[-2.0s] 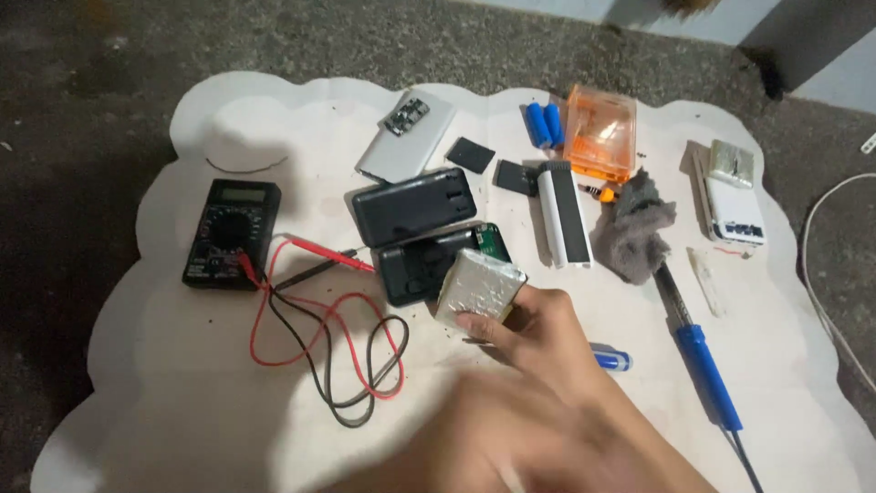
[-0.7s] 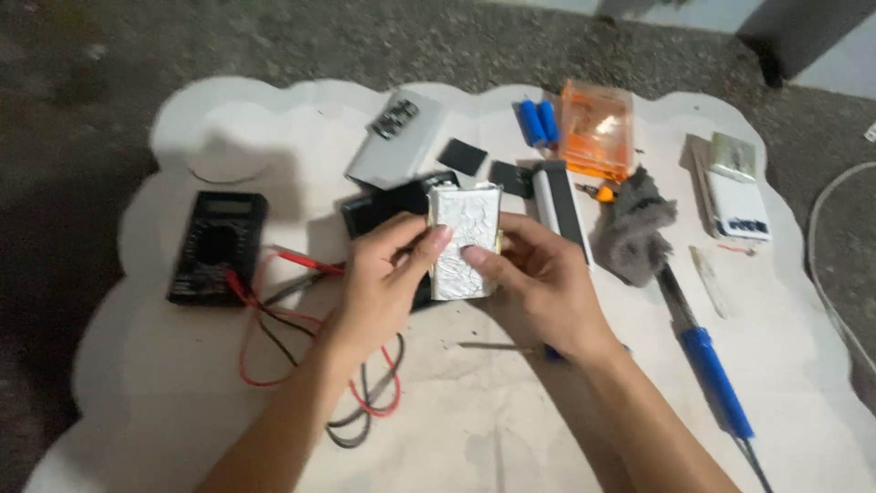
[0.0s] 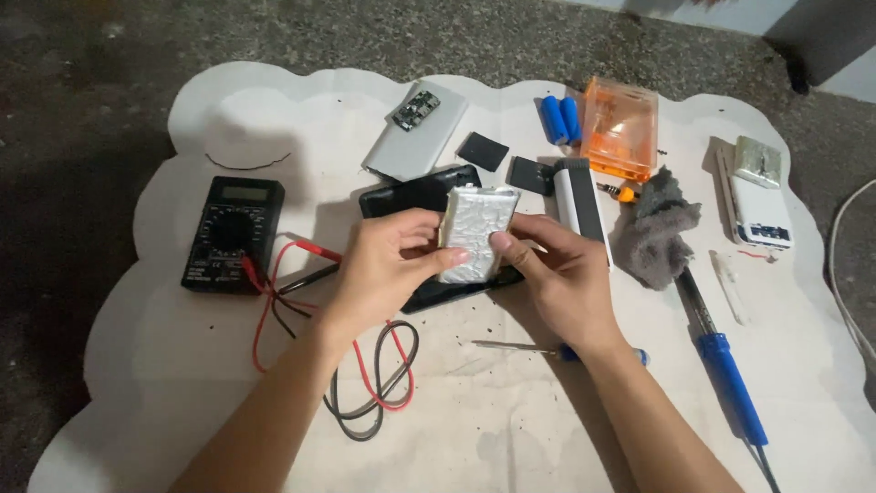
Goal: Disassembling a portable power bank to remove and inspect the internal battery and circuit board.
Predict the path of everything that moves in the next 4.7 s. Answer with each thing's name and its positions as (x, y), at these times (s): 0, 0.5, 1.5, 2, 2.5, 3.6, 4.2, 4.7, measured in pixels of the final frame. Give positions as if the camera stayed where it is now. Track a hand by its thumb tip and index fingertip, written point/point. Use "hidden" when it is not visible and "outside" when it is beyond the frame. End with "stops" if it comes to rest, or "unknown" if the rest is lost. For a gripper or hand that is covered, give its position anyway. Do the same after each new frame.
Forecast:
blue-handled screwdriver: (564, 351) (564, 351) (571, 340) (569, 244) (559, 252) (556, 248) (559, 246) (645, 214)
left hand: (471, 252)/(464, 222) (473, 245)/(477, 253) (449, 240)/(454, 210) (454, 249)/(462, 223) (458, 254)/(466, 223) (452, 251)/(461, 222) (454, 251)/(461, 222) (446, 246)/(454, 218)
right hand: (497, 234)/(500, 215) (510, 265)/(506, 217) (565, 357)/(571, 359) (584, 258)/(557, 230) (567, 265)/(542, 232) (560, 267)/(541, 231) (564, 264)/(547, 237) (638, 243)/(638, 231)

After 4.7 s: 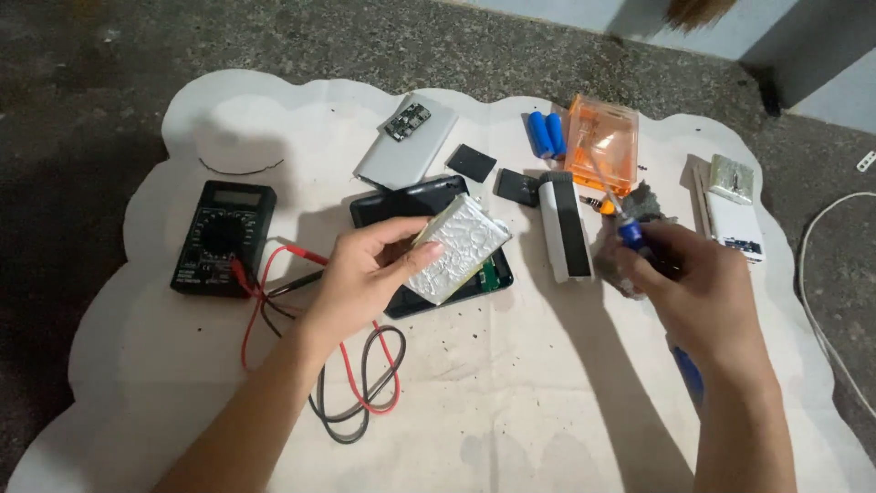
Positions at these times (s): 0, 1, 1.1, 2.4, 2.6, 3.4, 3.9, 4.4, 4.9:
silver pouch battery: (454, 249) (389, 211) (384, 211) (430, 242) (430, 243) (428, 241) (425, 240) (458, 269) (455, 268)
blue-handled screwdriver: (626, 223) (533, 299) (534, 300) (563, 253) (562, 258) (538, 269) (542, 297) stops
left hand: (436, 250)/(444, 224) (439, 257)/(397, 198) (431, 250)/(398, 198) (424, 220)/(455, 220) (425, 219)/(456, 220) (437, 227)/(454, 226) (444, 224)/(452, 223) (453, 253)/(478, 248) (460, 258)/(440, 277)
right hand: (618, 251)/(619, 239) (516, 305)/(551, 326) (518, 306)/(552, 325) (558, 237)/(530, 249) (561, 237)/(530, 256) (538, 288)/(543, 280) (540, 264)/(546, 272) (451, 309)/(460, 329) (453, 306)/(492, 337)

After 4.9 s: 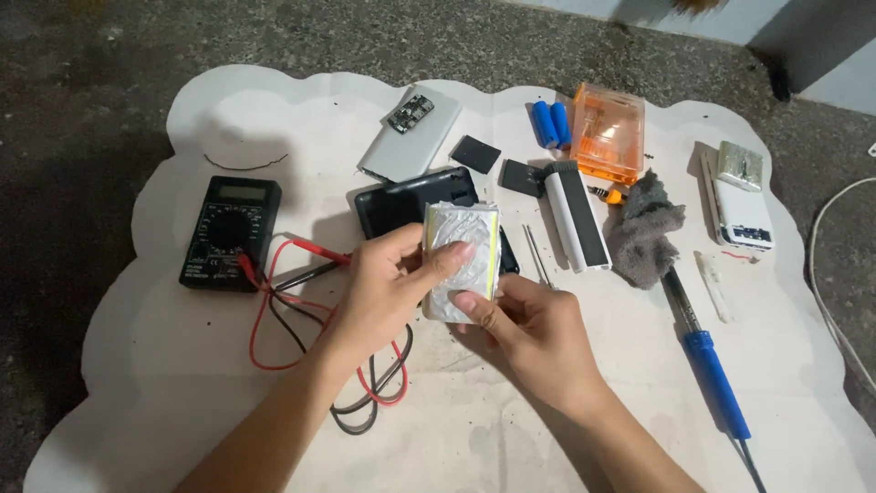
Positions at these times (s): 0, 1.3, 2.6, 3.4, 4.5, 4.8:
silver pouch battery: (460, 263) (473, 382) stops
red multimeter probe: (324, 252) (287, 265) (493, 360) (514, 305) (505, 311) (501, 313)
black multimeter probe: (307, 277) (296, 288) (452, 371) (391, 330) (398, 335) (398, 338)
left hand: (465, 252)/(445, 272) (236, 248)/(195, 236) (437, 351)/(430, 328) (422, 334)/(429, 318) (429, 338)/(430, 322) (430, 341)/(428, 323)
right hand: (458, 300)/(499, 331) (333, 289)/(320, 253) (493, 370)/(484, 349) (515, 308)/(504, 300) (507, 315)/(496, 311) (503, 319)/(495, 317)

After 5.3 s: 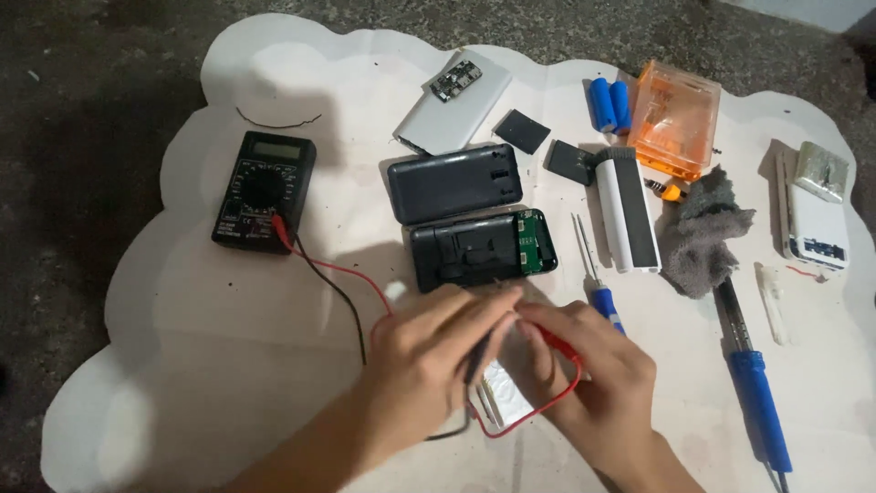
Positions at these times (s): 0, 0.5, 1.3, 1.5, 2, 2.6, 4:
silver pouch battery: (504, 389) (504, 389) (504, 389) (504, 389) (504, 389) (504, 389) (490, 338)
red multimeter probe: (547, 337) (520, 336) (493, 338) (471, 298) (443, 286) (441, 294) (418, 307)
black multimeter probe: (478, 351) (493, 360) (522, 359) (585, 344) (548, 305) (535, 307) (525, 380)
left hand: (499, 323)/(515, 289) (517, 381)/(535, 289) (510, 371)/(504, 312) (481, 316)/(483, 300) (447, 297)/(453, 286) (453, 306)/(454, 292) (446, 302)/(454, 302)
right hand: (531, 340)/(524, 307) (527, 363)/(524, 342) (520, 360)/(528, 314) (556, 326)/(552, 311) (523, 310)/(523, 293) (517, 309)/(510, 289) (479, 385)/(525, 319)

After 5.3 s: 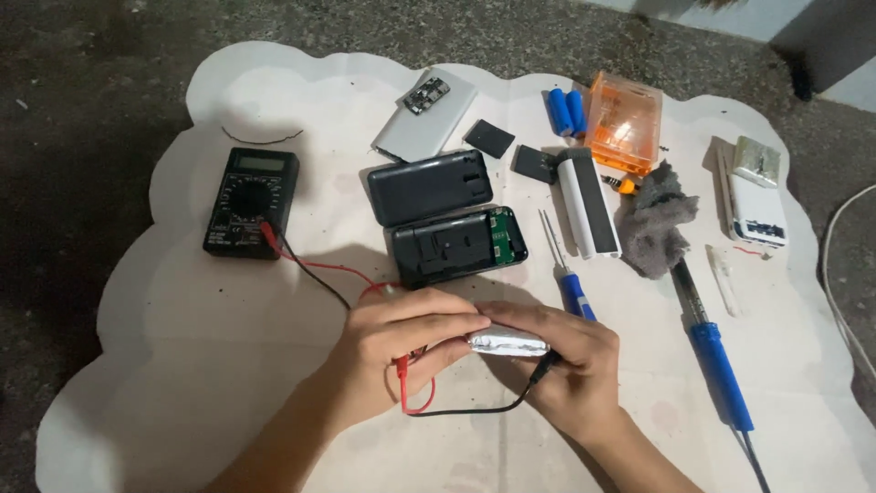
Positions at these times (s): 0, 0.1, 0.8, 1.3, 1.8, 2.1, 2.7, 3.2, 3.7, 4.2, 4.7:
silver pouch battery: (506, 338) (505, 338) (496, 324) (499, 323) (499, 321) (510, 308) (502, 309) (485, 294) (521, 324) (607, 214) (547, 73)
red multimeter probe: (407, 360) (405, 363) (408, 388) (410, 392) (413, 391) (429, 335) (429, 336) (406, 312) (332, 268) (365, 260) (423, 314)
black multimeter probe: (543, 366) (541, 366) (541, 370) (543, 372) (545, 369) (574, 343) (560, 330) (554, 326) (592, 320) (679, 241) (602, 64)
left hand: (478, 340)/(486, 321) (476, 340)/(486, 322) (475, 350)/(488, 330) (476, 346)/(489, 333) (481, 346)/(494, 329) (499, 342)/(473, 319) (491, 330)/(449, 345) (477, 307)/(462, 316) (379, 237)/(405, 233) (392, 229)/(404, 224) (456, 307)/(451, 285)
right hand: (491, 343)/(487, 312) (500, 343)/(486, 312) (489, 344)/(488, 313) (491, 345)/(489, 312) (491, 346)/(490, 311) (512, 317)/(515, 309) (518, 295)/(503, 294) (499, 293)/(503, 295) (521, 289)/(521, 301) (634, 223)/(642, 226) (574, 62)/(567, 86)

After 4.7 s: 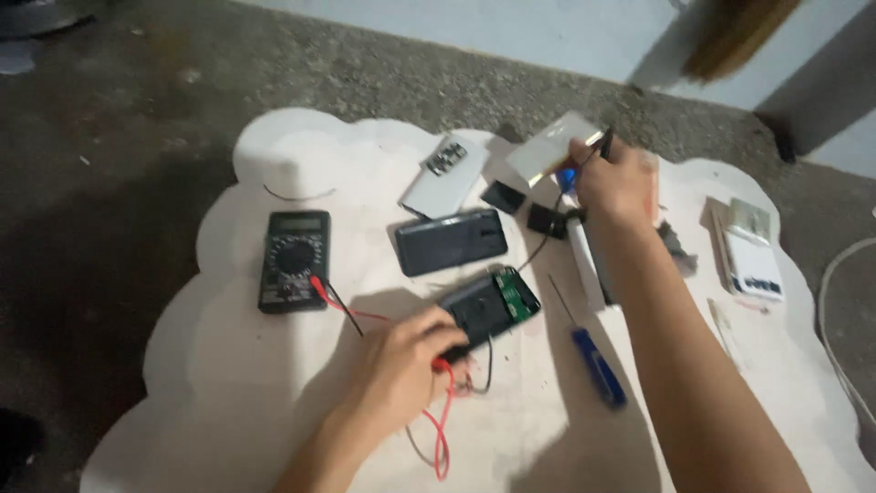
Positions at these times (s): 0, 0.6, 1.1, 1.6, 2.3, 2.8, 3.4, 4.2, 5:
silver pouch battery: (554, 149) (520, 165) stops
red multimeter probe: (441, 364) (457, 386) (466, 391) (473, 403) (385, 289) (446, 317) (455, 318) (458, 302) (462, 300)
black multimeter probe: (602, 144) (567, 145) (546, 310) (535, 304) (638, 368) (585, 374) (578, 342) (630, 345) (577, 331)
black power bank housing with built-in plugs: (479, 312) (487, 319) (492, 325) (491, 333) (477, 315) (500, 340) stops
green circuit board: (513, 294) (512, 290) (516, 292) (516, 297) (590, 318) (564, 335) (512, 328) (501, 335) (501, 335)
left hand: (472, 358)/(467, 337) (479, 375)/(476, 356) (500, 385)/(484, 354) (506, 390)/(483, 383) (432, 277)/(425, 300) (475, 308)/(455, 299) (480, 322)/(483, 303) (447, 284)/(471, 305) (482, 310)/(481, 304)
right hand: (578, 141)/(571, 160) (549, 136)/(553, 154) (541, 315)/(533, 306) (520, 308)/(525, 299) (586, 332)/(597, 318) (545, 345)/(552, 325) (536, 341)/(537, 317) (645, 317)/(580, 319) (545, 314)/(529, 329)

